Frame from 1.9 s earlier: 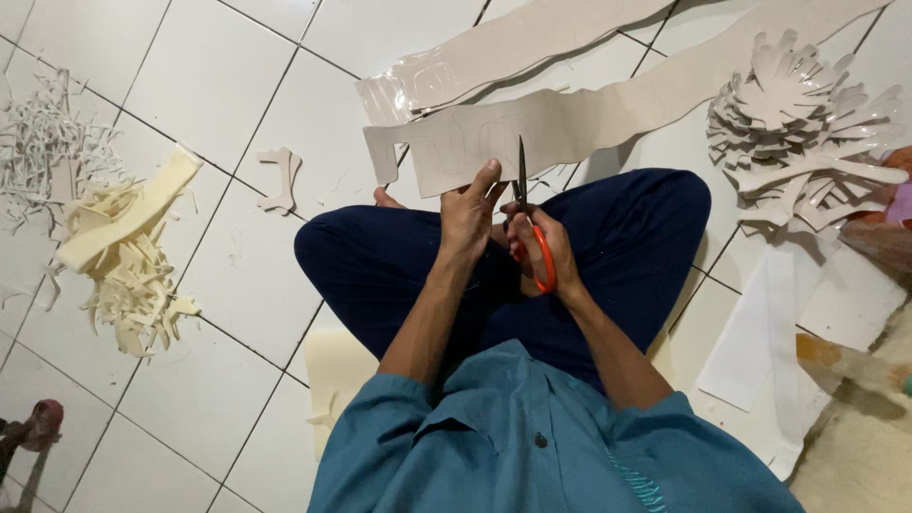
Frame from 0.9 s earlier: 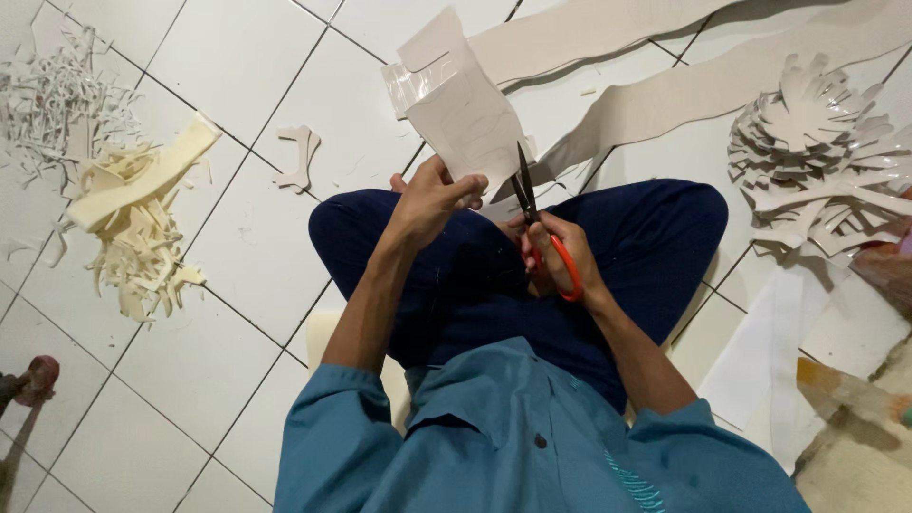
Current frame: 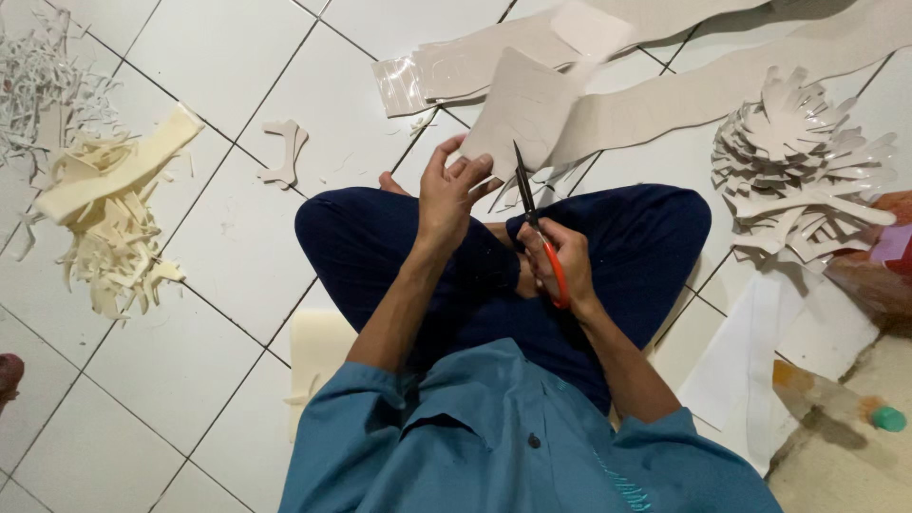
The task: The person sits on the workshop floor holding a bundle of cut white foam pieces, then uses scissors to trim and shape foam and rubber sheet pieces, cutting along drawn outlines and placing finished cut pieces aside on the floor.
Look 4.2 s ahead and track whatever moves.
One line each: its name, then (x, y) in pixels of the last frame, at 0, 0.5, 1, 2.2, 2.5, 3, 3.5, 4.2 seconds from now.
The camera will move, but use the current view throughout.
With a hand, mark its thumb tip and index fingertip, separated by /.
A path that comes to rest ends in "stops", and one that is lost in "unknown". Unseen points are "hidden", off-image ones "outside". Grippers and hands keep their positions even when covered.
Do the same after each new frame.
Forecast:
orange-handled scissors: (533, 222) (543, 219) (545, 219) (551, 226) (545, 226) (540, 238) (543, 232) (542, 242)
beige rubber sheet cutout piece: (524, 111) (563, 135) (573, 138) (569, 142) (557, 138) (543, 143) (548, 154) (526, 161)
left hand: (489, 158)/(477, 132) (511, 160)/(507, 110) (516, 164)/(514, 116) (512, 179)/(513, 169) (514, 184)/(512, 177) (509, 168)/(509, 128) (518, 185)/(513, 146) (487, 148)/(494, 119)
right hand: (523, 228)/(523, 245) (531, 228)/(523, 226) (530, 229)/(534, 232) (541, 230)/(527, 243) (536, 232)/(524, 246) (526, 241)/(515, 240) (528, 234)/(521, 250) (518, 243)/(516, 251)

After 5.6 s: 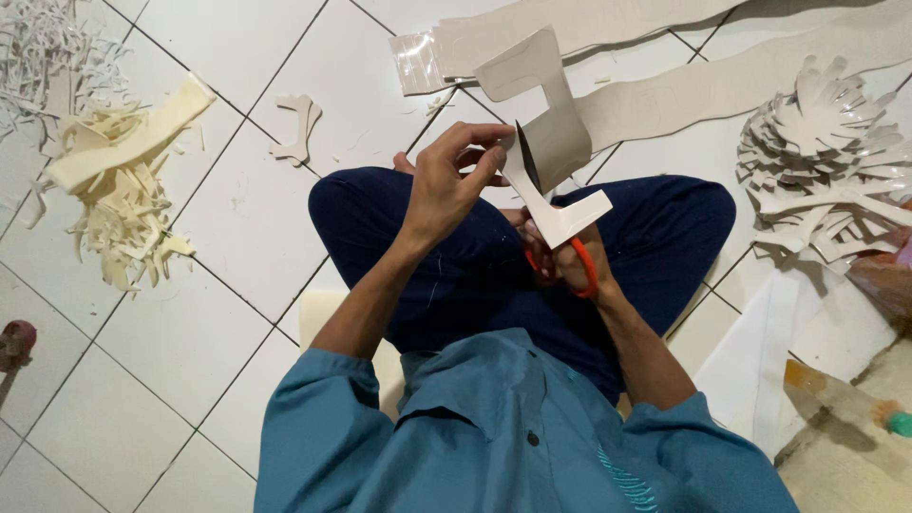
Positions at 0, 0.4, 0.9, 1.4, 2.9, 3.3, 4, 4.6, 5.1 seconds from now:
orange-handled scissors: (553, 232) (532, 219) (520, 218) (508, 234) (595, 175) (557, 211) (562, 210) stops
beige rubber sheet cutout piece: (539, 185) (531, 190) (534, 181) (492, 209) (489, 182) (476, 132) (484, 137) (513, 177) (517, 185)
left hand: (502, 151)/(511, 131) (489, 166)/(492, 147) (488, 185)/(488, 170) (440, 158)/(449, 147) (528, 191)/(526, 167) (526, 150)/(509, 93) (537, 161)/(519, 106) (546, 177)/(546, 154) (550, 180)/(540, 156)
right hand: (533, 227)/(525, 229) (522, 226)/(509, 232) (513, 230)/(500, 239) (499, 244)/(489, 250) (550, 187)/(563, 174) (552, 225)/(541, 224) (551, 221)/(545, 227) (560, 221)/(545, 218) (554, 222)/(543, 236)

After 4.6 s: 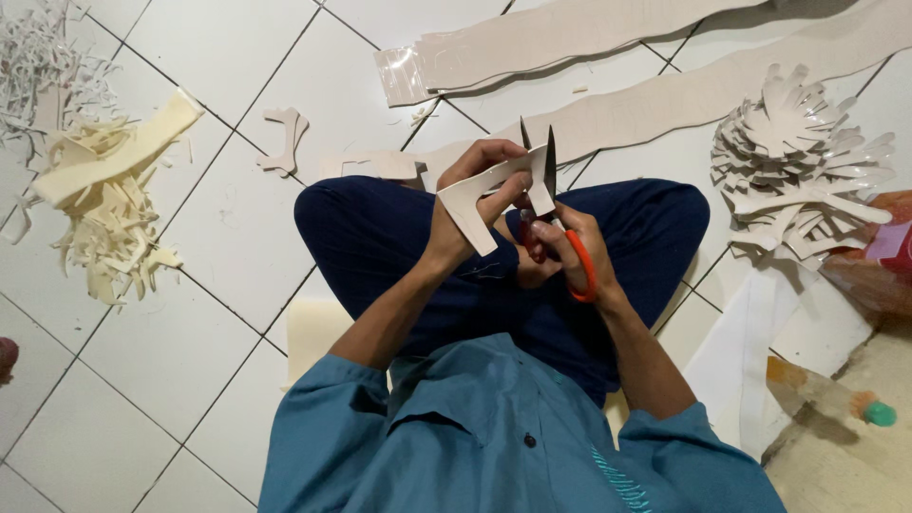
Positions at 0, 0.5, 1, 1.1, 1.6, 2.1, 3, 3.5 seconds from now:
beige rubber sheet cutout piece: (492, 180) (497, 188) (494, 191) (490, 182) (474, 140) (503, 104) (514, 123) (528, 141)
left hand: (524, 179)/(522, 157) (528, 182)/(518, 160) (528, 190)/(522, 163) (527, 188)/(521, 157) (510, 177)/(505, 139) (504, 159)/(499, 119) (516, 177)/(511, 131) (526, 187)/(526, 146)
right hand: (540, 223)/(526, 221) (534, 224)/(525, 238) (538, 220)/(528, 226) (542, 221)/(532, 228) (540, 225)/(530, 226) (539, 224)/(527, 211) (536, 231)/(526, 242) (532, 225)/(527, 238)

